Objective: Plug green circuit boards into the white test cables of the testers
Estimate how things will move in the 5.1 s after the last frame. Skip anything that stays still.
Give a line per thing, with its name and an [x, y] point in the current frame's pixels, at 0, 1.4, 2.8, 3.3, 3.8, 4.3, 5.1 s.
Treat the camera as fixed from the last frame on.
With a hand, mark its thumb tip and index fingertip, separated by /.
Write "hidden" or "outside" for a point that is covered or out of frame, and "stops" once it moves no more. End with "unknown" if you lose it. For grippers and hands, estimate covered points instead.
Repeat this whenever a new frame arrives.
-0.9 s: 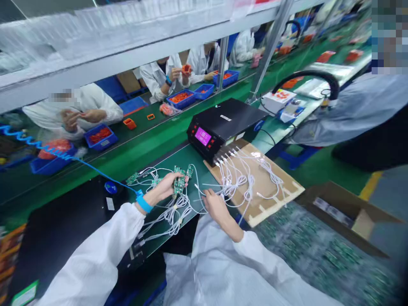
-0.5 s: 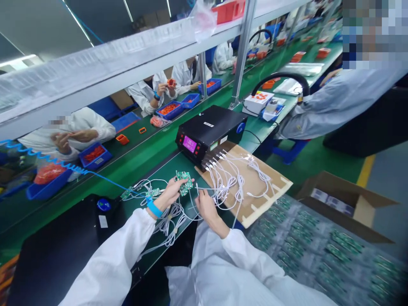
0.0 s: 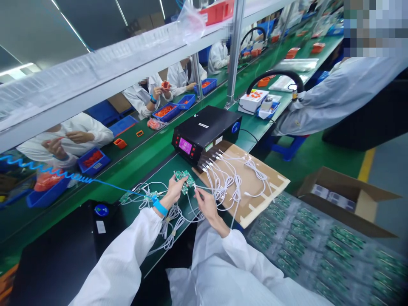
white test cable: [196, 190] [194, 193] [197, 177] [197, 175] [197, 174] [196, 175] [198, 178]
left hand: [190, 175]/[184, 174] [190, 177]/[183, 175] [197, 179]/[195, 175] [195, 180]/[197, 176] [197, 178]/[199, 175] [195, 179]/[198, 174] [189, 174]/[187, 177]
right hand: [195, 190]/[192, 190] [195, 193]/[193, 191] [199, 179]/[195, 177] [199, 176]/[197, 176] [199, 174]/[197, 174] [198, 173]/[196, 174] [203, 179]/[199, 179]

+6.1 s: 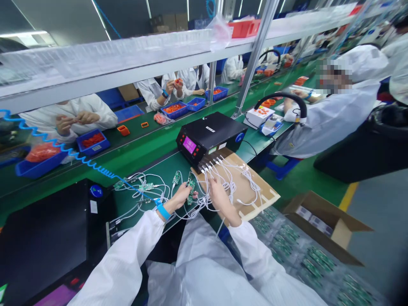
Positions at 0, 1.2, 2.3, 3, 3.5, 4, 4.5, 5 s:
bunch of green circuit boards: [191, 196] [199, 180] [203, 175] [201, 176] [197, 176] stops
white test cable: [210, 184] [207, 191] [208, 192] [210, 191] [208, 190] stops
left hand: [195, 188]/[192, 185] [203, 179]/[201, 176] [206, 175]/[204, 172] [205, 177]/[202, 176] [204, 176]/[198, 176] [203, 176]/[197, 177] [203, 179]/[198, 178] [203, 179]/[198, 179]
right hand: [212, 187]/[205, 180] [204, 190]/[203, 186] [208, 190]/[206, 190] stops

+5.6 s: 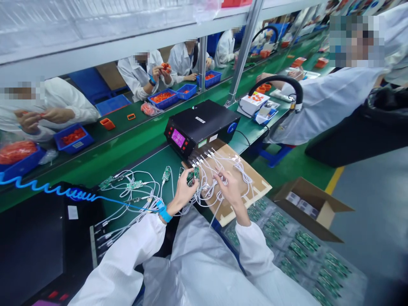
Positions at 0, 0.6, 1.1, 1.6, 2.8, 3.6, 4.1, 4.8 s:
bunch of green circuit boards: [192, 176] [198, 178] [200, 180] [200, 182] [201, 182] [201, 176] stops
white test cable: [214, 174] [208, 173] [208, 174] [207, 175] [210, 175] [210, 171] [210, 172] [197, 194]
left hand: [196, 179]/[195, 170] [201, 182]/[202, 171] [202, 184]/[205, 173] [202, 186]/[205, 174] [204, 184]/[210, 172] [205, 179]/[210, 170] [205, 180]/[210, 172] [200, 175]/[202, 169]
right hand: [214, 174]/[212, 170] [209, 174]/[205, 171] [209, 174]/[206, 174] [207, 175]/[205, 175] [209, 174]/[207, 174] [211, 170]/[209, 171] [209, 170]/[207, 171] [202, 206]/[199, 206]

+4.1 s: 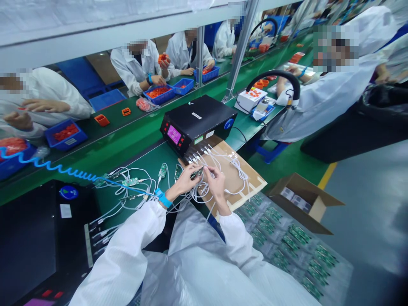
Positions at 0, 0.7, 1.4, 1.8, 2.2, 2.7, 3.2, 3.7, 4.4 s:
bunch of green circuit boards: [196, 174] [196, 173] [192, 170] [198, 177] [198, 177] [198, 177] [199, 175] [199, 173] [206, 178]
white test cable: [206, 168] [193, 191] [193, 191] hidden hidden hidden hidden hidden hidden
left hand: [201, 176]/[206, 169] [196, 172]/[199, 166] [196, 170]/[196, 164] [204, 164]/[203, 165] [204, 164]/[203, 165] [206, 167]/[205, 166] [208, 165]/[207, 167] [207, 162]/[204, 164] [206, 159]/[208, 168]
right hand: [205, 167]/[204, 168] [199, 202]/[196, 203] [206, 204]/[201, 200] [206, 200]/[201, 200] [206, 200]/[200, 200] [203, 199]/[199, 202] [203, 197]/[200, 201] [204, 199]/[201, 196] [218, 204]/[215, 200]

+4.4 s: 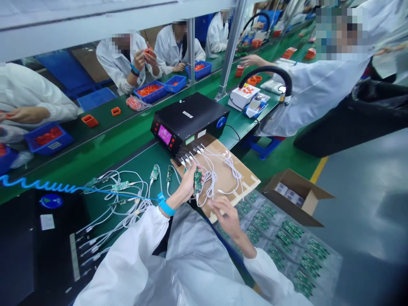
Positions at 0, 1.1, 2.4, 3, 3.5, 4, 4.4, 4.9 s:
bunch of green circuit boards: [197, 179] [205, 180] [207, 180] [191, 171] [195, 173] [218, 175] stops
green circuit board: hidden hidden [214, 184] [205, 179] stops
white test cable: [201, 201] [211, 176] [213, 176] [213, 172] [205, 196] hidden hidden hidden
white test cable: [234, 173] [234, 173] [234, 173] [234, 173] [234, 173] [229, 187] stops
left hand: [197, 160]/[199, 168] [208, 165]/[210, 171] [209, 169]/[213, 173] [188, 155]/[193, 162] [191, 155]/[199, 164] [223, 169]/[219, 165] [223, 166]/[220, 162] [226, 167]/[220, 161]
right hand: [210, 205]/[207, 202] [212, 178]/[210, 176] [212, 178]/[209, 179] [211, 170]/[211, 173] [220, 190]/[219, 188] [229, 188]/[227, 184] stops

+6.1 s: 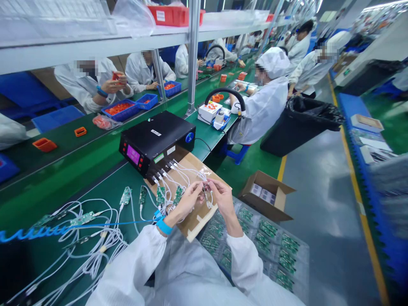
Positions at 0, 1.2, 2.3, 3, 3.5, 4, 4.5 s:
bunch of green circuit boards: [204, 192] [206, 195] [208, 194] [208, 195] [209, 195] [193, 197] [193, 197]
white test cable: [208, 182] [207, 185] [209, 183] [208, 185] [207, 184] [204, 207] hidden
right hand: [209, 182]/[206, 179] [207, 185]/[205, 184] [210, 183]/[208, 182] [207, 185]/[205, 186] [209, 182]/[208, 183] [190, 178]/[188, 183] [141, 160]/[143, 147]

